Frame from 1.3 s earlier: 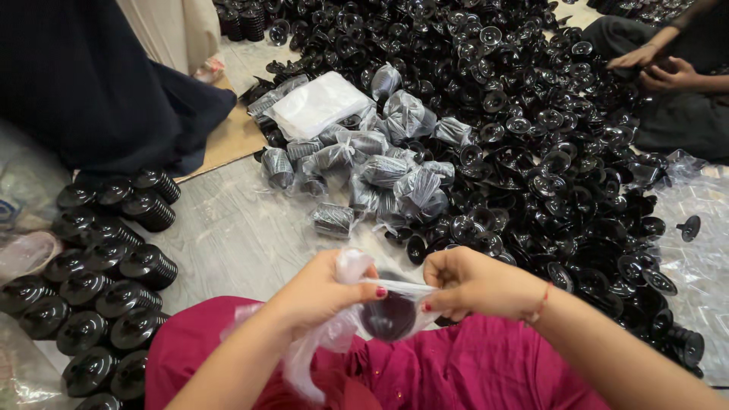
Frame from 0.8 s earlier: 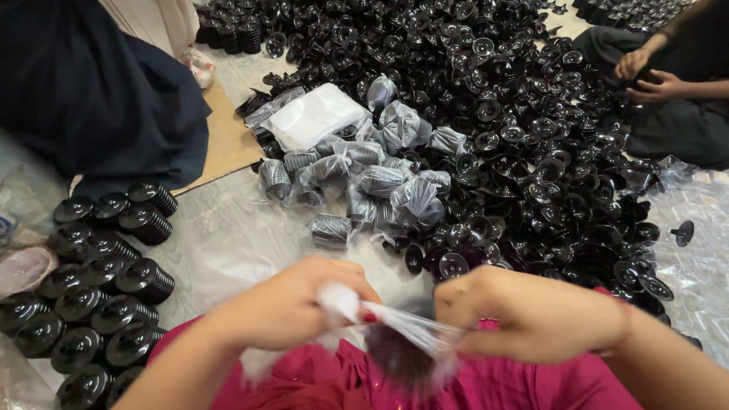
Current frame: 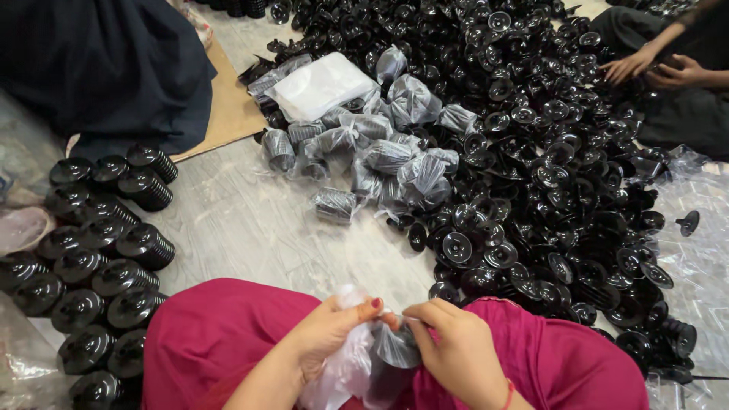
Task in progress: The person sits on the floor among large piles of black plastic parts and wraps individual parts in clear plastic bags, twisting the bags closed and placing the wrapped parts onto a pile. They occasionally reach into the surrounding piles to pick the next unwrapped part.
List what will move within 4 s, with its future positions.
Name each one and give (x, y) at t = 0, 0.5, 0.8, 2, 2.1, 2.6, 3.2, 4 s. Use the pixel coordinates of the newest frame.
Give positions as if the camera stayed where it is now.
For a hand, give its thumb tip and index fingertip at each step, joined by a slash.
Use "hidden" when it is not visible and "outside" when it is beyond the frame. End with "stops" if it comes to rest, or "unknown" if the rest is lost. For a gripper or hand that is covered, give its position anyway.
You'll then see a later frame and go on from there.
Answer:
stack of black parts in a clear bag: (396, 344) (405, 354) (398, 365) (393, 377) (394, 375) (400, 355) (396, 358) (375, 368)
bunch of empty clear plastic bags: (342, 362) (304, 355) (299, 358) (309, 360) (310, 358) (285, 325) (287, 312) (282, 351)
left hand: (377, 309)/(383, 318) (402, 354)/(409, 337) (398, 355)/(403, 348) (377, 356)/(380, 348) (377, 354)/(379, 346) (380, 346)/(385, 330) (384, 333)/(389, 335) (365, 342)/(372, 345)
right hand: (411, 324)/(408, 317) (408, 352)/(407, 343) (421, 348)/(407, 318) (392, 363)/(385, 343) (392, 355)/(383, 347) (392, 349)/(387, 338) (398, 344)/(381, 339) (395, 336)/(398, 331)

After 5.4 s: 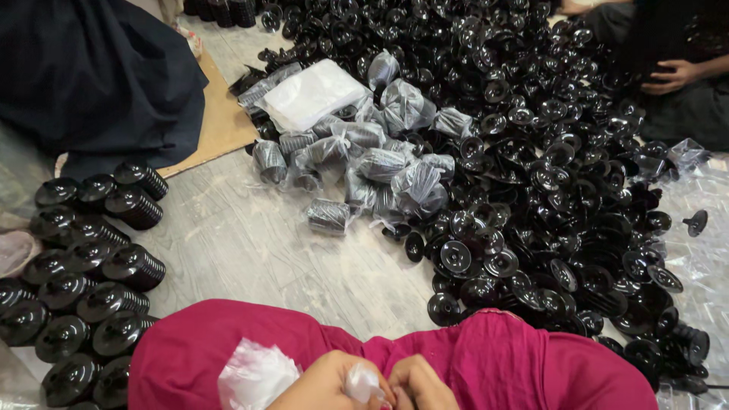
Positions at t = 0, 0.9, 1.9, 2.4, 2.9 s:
stack of black parts in a clear bag: hidden outside (387, 400) (395, 345) (348, 92)
bunch of empty clear plastic bags: (262, 376) (278, 395) (260, 378) (276, 346) (280, 294)
left hand: (385, 402)/(381, 404) (372, 387)/(373, 379) (372, 383)/(368, 382) (388, 376)/(387, 372) (330, 242)/(327, 230)
right hand: (397, 383)/(399, 383) (390, 394)/(394, 388) (393, 387)/(384, 379) (423, 339)/(417, 335) (383, 133)/(387, 117)

